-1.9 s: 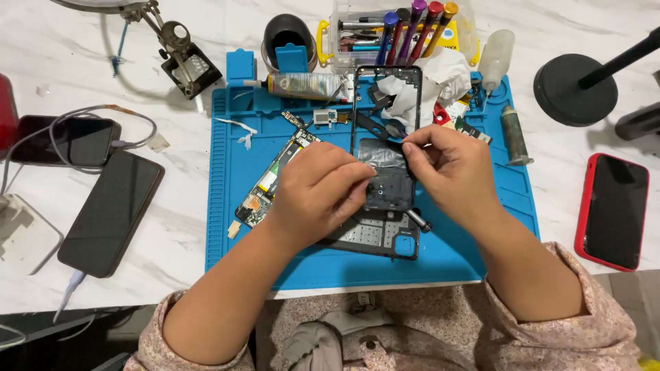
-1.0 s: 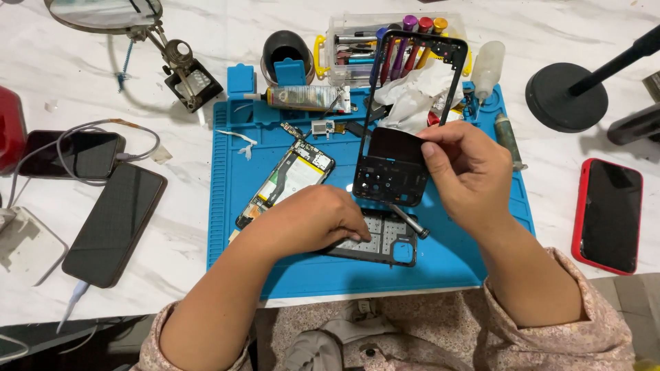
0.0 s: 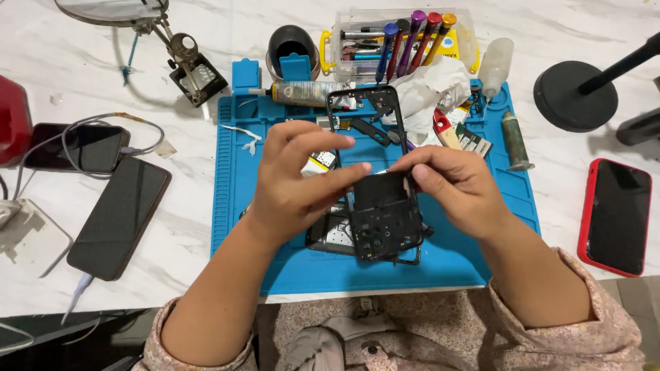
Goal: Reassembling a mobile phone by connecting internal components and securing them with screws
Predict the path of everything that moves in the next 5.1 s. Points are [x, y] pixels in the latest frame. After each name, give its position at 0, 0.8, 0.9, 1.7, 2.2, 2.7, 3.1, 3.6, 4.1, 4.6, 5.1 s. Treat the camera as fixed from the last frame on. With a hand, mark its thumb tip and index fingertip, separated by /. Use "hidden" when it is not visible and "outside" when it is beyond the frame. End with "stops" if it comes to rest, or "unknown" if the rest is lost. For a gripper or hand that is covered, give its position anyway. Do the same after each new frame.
black phone midframe: [375, 173] [435, 129] [440, 127] [448, 113] [515, 153] [469, 158] [491, 143] [490, 153] [494, 160] [488, 171] [477, 175]
opened phone body with battery and circuit board: [309, 170] [301, 189] [303, 190] [297, 193] [309, 139] [332, 114] [373, 137] [376, 173] [380, 187] [377, 203] [371, 208]
left hand: [360, 178]/[367, 168] [313, 173]/[301, 126] [320, 184]/[301, 131] [303, 169]/[302, 154] [275, 128]/[254, 111] [296, 134]/[262, 90] [344, 177]/[338, 123] [366, 200]/[375, 159] [373, 211]/[385, 174] [364, 192]/[375, 196] [366, 188]/[371, 202]
right hand: [422, 164]/[400, 169] [421, 168]/[423, 161] [428, 166]/[428, 160] [437, 163]/[458, 141] [452, 139]/[436, 138] [423, 136]/[415, 151] [452, 122]/[441, 132] [415, 157]/[439, 151] [403, 162]/[435, 161] [391, 178]/[426, 167] [386, 184]/[417, 169]

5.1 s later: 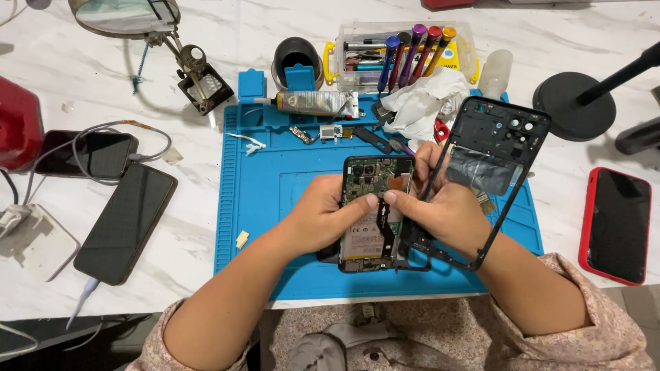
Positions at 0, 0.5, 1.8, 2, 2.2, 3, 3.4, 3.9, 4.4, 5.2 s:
black phone midframe: [478, 182] [477, 176] [441, 191] [438, 193] [434, 196] [448, 211] [451, 212] [449, 209] [439, 214] [453, 219]
opened phone body with battery and circuit board: [374, 213] [369, 209] [332, 173] [334, 178] [338, 185] [359, 207] [363, 208] [360, 204] [354, 205] [359, 209]
left hand: [369, 194]/[375, 208] [368, 189]/[376, 196] [331, 152]/[339, 146] [338, 158]/[343, 153] [343, 166]/[346, 163] [357, 187]/[357, 195] [357, 193]/[361, 189] [355, 185]/[352, 193] [340, 169]/[337, 185] [314, 165]/[344, 173]
right hand: [389, 190]/[420, 176] [393, 185]/[412, 173] [373, 220]/[373, 204] [373, 225]/[374, 209] [374, 233]/[377, 220] [382, 261]/[381, 240] [388, 262]/[374, 237] [390, 259]/[380, 234] [390, 244]/[383, 223] [399, 193]/[397, 185]

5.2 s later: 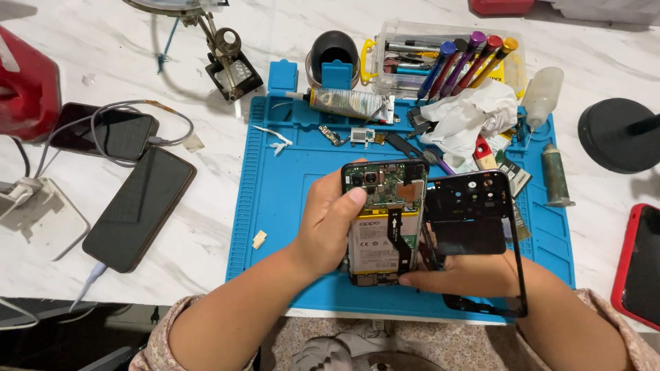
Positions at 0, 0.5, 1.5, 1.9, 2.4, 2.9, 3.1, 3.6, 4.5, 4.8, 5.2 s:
left hand: [367, 186]/[397, 196] [364, 173]/[390, 197] [342, 183]/[383, 183] [345, 182]/[387, 182] [357, 185]/[375, 166] [340, 185]/[367, 171] [339, 185]/[368, 172] [348, 178]/[377, 159] [349, 195]/[360, 129] [348, 195]/[358, 129] [347, 189]/[358, 119]
right hand: [419, 206]/[417, 196] [415, 210]/[415, 202] [413, 245]/[419, 234] [409, 276]/[419, 266] [404, 276]/[419, 271] [406, 277]/[413, 262] [408, 277]/[411, 258] [407, 276]/[405, 250] [406, 268]/[422, 256] [403, 273]/[423, 269] [405, 264]/[419, 266]

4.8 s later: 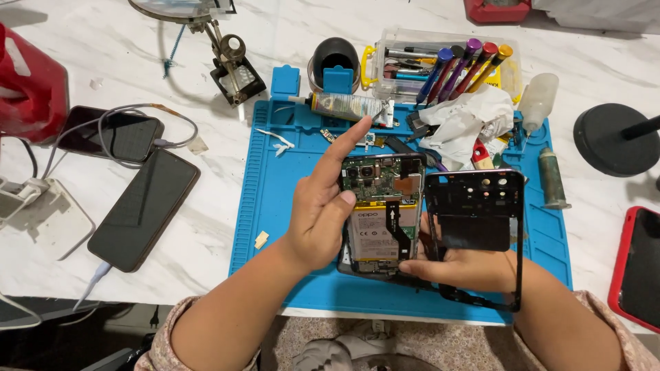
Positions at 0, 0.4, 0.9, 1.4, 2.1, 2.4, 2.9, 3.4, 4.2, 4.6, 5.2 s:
black phone midframe: [475, 238] [473, 237] [475, 218] [428, 211] [430, 205] [426, 203] [445, 205] [406, 211] [397, 210] [377, 201] [373, 198]
opened phone body with battery and circuit board: [382, 214] [381, 214] [370, 193] [372, 194] [366, 195] [368, 194] [372, 192] [399, 222] [399, 214] [377, 203] [373, 200]
left hand: [346, 190]/[355, 126] [345, 184]/[356, 117] [327, 140]/[399, 142] [340, 159]/[392, 155] [396, 187]/[373, 151] [390, 194]/[382, 155] [334, 156]/[401, 155] [360, 186]/[412, 153] [397, 187]/[418, 164] [355, 179]/[402, 151] [338, 149]/[394, 141]
right hand: [401, 271]/[420, 266] [402, 261]/[417, 263] [413, 244]/[424, 249] [456, 189]/[446, 189] [478, 196]/[456, 156] [451, 189]/[452, 168] [478, 192]/[480, 177] [435, 197]/[433, 177] [427, 197]/[438, 201] [410, 218]/[409, 248] [406, 257]/[423, 272]

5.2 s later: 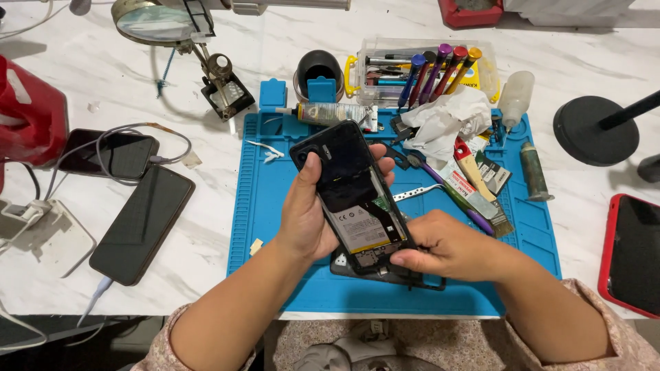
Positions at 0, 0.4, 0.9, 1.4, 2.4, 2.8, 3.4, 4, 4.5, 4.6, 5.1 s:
black phone midframe: [355, 199] [373, 165] [389, 189] [407, 212] [397, 255] [391, 192] [396, 253] [400, 231] [393, 250] [399, 260] [401, 271]
opened phone body with battery and circuit board: [355, 201] [373, 173] [389, 195] [405, 217] [391, 256] [386, 190] [393, 248] [399, 227] [394, 246] [401, 256] [403, 267]
left hand: [317, 155]/[370, 144] [331, 172]/[364, 165] [358, 178]/[390, 175] [376, 193]/[407, 205] [387, 224]/[403, 240] [319, 138]/[352, 164] [370, 184]/[366, 218] [348, 168]/[360, 214] [374, 186]/[353, 223] [383, 195]/[361, 228] [387, 201]/[362, 233]
right hand: [391, 254]/[409, 268] [405, 235]/[383, 236] [435, 219]/[444, 235] [430, 213]/[441, 236] [435, 201]/[455, 238] [457, 185]/[456, 217] [401, 248]/[439, 267] [416, 231]/[440, 256] [442, 209]/[431, 232] [438, 201]/[438, 231] [433, 203]/[435, 242]

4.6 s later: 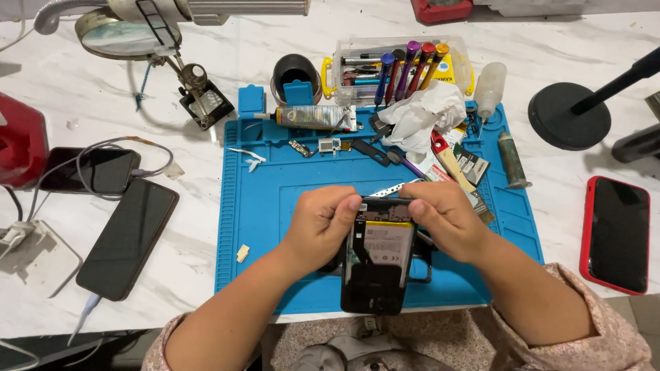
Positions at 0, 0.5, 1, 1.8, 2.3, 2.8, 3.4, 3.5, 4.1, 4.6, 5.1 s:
black phone midframe: [378, 257] [380, 267] [377, 279] [371, 215] [366, 211] [373, 218] [348, 200] [349, 207] [345, 210] [351, 211] [350, 216]
opened phone body with battery and circuit board: [379, 253] [382, 262] [379, 275] [372, 211] [367, 207] [374, 214] [348, 200] [349, 207] [345, 208] [352, 211] [350, 215]
left hand: [358, 194]/[340, 227] [362, 199]/[341, 232] [373, 212]/[381, 234] [383, 202]/[380, 201] [376, 194]/[374, 192] [382, 205]/[381, 200] [353, 247]/[363, 148] [354, 256]/[368, 151] [366, 239]/[336, 161] [377, 255]/[356, 169] [354, 239]/[342, 160]
right hand: [412, 196]/[416, 226] [407, 199]/[413, 237] [396, 213]/[377, 227] [400, 209]/[382, 224] [382, 236]/[394, 258] [399, 217]/[409, 251] [376, 231]/[417, 251] [377, 237]/[416, 257] [381, 265]/[418, 269] [374, 266]/[409, 270] [369, 287]/[409, 276]

